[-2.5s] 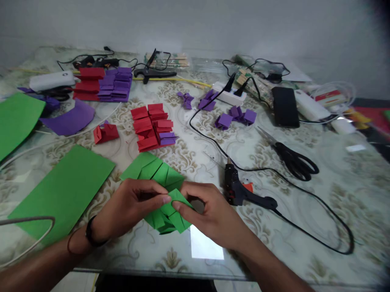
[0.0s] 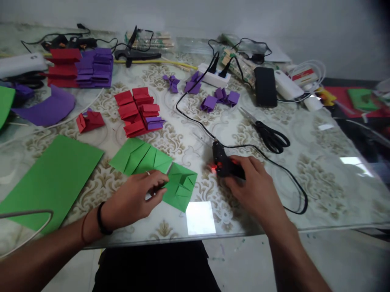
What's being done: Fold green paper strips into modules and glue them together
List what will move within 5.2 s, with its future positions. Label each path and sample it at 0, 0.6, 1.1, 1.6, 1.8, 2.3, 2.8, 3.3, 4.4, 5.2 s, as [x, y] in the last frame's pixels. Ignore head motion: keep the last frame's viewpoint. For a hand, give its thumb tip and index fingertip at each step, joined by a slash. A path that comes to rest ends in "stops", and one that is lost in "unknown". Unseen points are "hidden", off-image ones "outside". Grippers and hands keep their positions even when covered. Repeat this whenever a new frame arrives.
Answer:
black hot glue gun: [225, 165] [236, 193] [249, 193] [338, 190] [305, 193] [215, 216] [197, 216] [195, 216] [198, 215] [208, 212]
clear plastic ruler: [202, 140] [195, 169] [199, 178] [205, 154] stops
left hand: [163, 188]/[169, 186] [167, 187]/[171, 174] [184, 172]/[188, 177] [184, 150]/[184, 150] [175, 149]/[174, 150] [162, 182]/[158, 190] [159, 184]/[158, 192] stops
right hand: [229, 173]/[228, 159] [221, 191]/[225, 195] [230, 192]/[234, 194] [287, 179]/[277, 186] [265, 184]/[263, 192] [200, 215]/[209, 224] [192, 219]/[203, 224] [191, 217]/[196, 219] [195, 215]/[200, 220] [201, 212]/[214, 221]

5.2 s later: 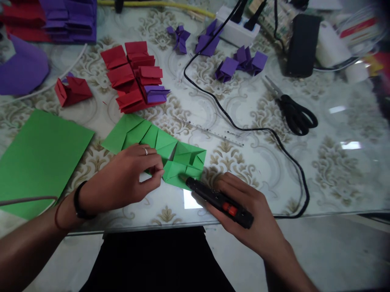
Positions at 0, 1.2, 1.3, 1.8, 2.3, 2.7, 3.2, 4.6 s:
black hot glue gun: [218, 201] [221, 195] [221, 196] [216, 202] [287, 159] [258, 151] stops
left hand: [158, 170]/[155, 179] [160, 170]/[157, 179] [160, 170]/[158, 179] [160, 169]/[159, 179] [163, 171]/[160, 179] [169, 178]/[177, 180] [181, 186]/[179, 180] [181, 187]/[185, 182]
right hand: [207, 199]/[223, 209] [209, 193]/[223, 204] [210, 195]/[224, 205] [207, 200]/[223, 211] [256, 161]/[263, 163] [267, 165]/[259, 152] [203, 188]/[194, 185] [196, 185]/[187, 170]

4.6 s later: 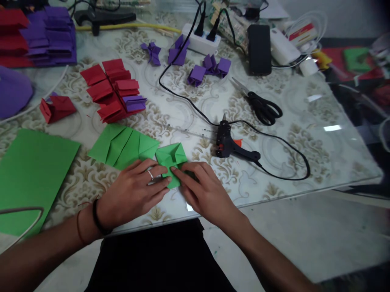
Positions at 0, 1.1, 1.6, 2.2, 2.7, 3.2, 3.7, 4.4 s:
green folded paper module: [172, 163] [171, 164] [171, 164] [171, 166] [172, 173] [156, 161] [146, 150] [156, 156]
left hand: [166, 186]/[171, 180] [163, 198]/[171, 186] [162, 191]/[172, 183] [153, 168]/[163, 168] [147, 165]/[156, 172] [154, 174]/[154, 179] [146, 164]/[147, 171] [147, 167]/[148, 173]
right hand: [181, 182]/[170, 169] [184, 187]/[171, 175] [181, 184]/[168, 172] [176, 181]/[173, 167] [179, 187]/[185, 184] [161, 178]/[169, 178] [152, 166]/[152, 170] [197, 121]/[192, 137]

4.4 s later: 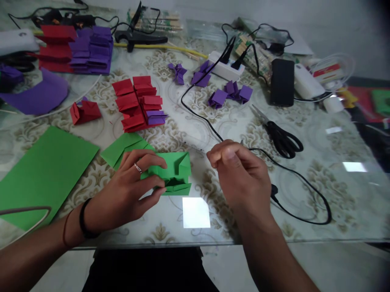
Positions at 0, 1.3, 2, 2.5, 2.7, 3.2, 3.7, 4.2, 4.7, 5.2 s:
green folded paper module: [171, 173] [171, 181] [167, 179] [168, 182] [170, 177] [185, 152] [180, 160] [177, 162] stops
left hand: [161, 182]/[161, 189] [155, 175]/[159, 178] [160, 181]/[160, 192] [159, 178]/[157, 189] [159, 178]/[157, 188] [161, 175]/[148, 163] [163, 180]/[158, 187] [161, 184]/[156, 195] [162, 179]/[163, 186] [162, 178]/[157, 184]
right hand: [221, 149]/[213, 163] [170, 186]/[172, 187] [169, 181]/[171, 188] [166, 187]/[168, 187] [166, 187]/[168, 187] [187, 163]/[185, 170] [168, 177]/[174, 182] [168, 180]/[172, 184] [170, 176]/[174, 183] [170, 175]/[174, 183]

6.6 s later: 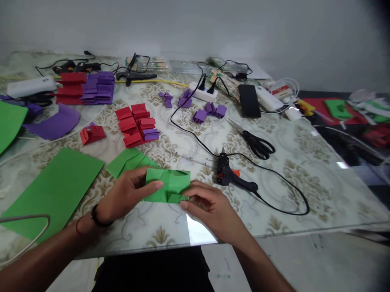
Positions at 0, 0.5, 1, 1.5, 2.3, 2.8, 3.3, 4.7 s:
green folded paper module: [168, 185] [174, 188] [175, 190] [176, 190] [176, 192] stops
black hot glue gun: [231, 174] [231, 174] [230, 171] [255, 197] [209, 205] [207, 204] [206, 204] [217, 213]
left hand: [163, 183]/[161, 177] [174, 198]/[173, 200] [174, 202]/[173, 201] [170, 204]/[172, 205] [167, 205]/[172, 208] stops
right hand: [179, 201]/[180, 204] [196, 199]/[192, 193] [230, 180]/[231, 169] [229, 197]/[234, 203] [196, 208]/[208, 211] [195, 207]/[205, 211] [195, 207]/[210, 212] [205, 214]/[220, 221]

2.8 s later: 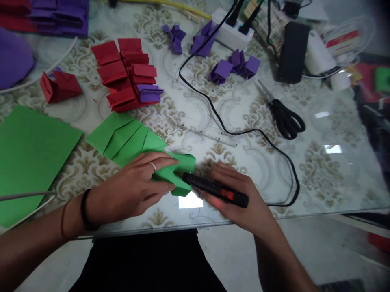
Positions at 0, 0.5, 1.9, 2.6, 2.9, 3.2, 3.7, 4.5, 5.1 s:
black hot glue gun: [214, 188] [214, 189] [227, 199] [234, 208] [234, 209] [233, 210] [255, 209] [256, 162] [256, 162]
left hand: [166, 187]/[171, 191] [165, 188]/[172, 191] [165, 188]/[172, 192] [166, 188]/[173, 191] [166, 189]/[173, 191] [167, 192]/[174, 192] [170, 191]/[176, 189] [173, 177]/[180, 166] [170, 178]/[177, 180]
right hand: [199, 190]/[212, 195] [199, 190]/[217, 197] [210, 198]/[228, 206] [217, 207]/[237, 216] [218, 207]/[232, 215] [218, 208]/[229, 215] [224, 204]/[233, 209] [203, 195]/[187, 190] [198, 190]/[182, 181]

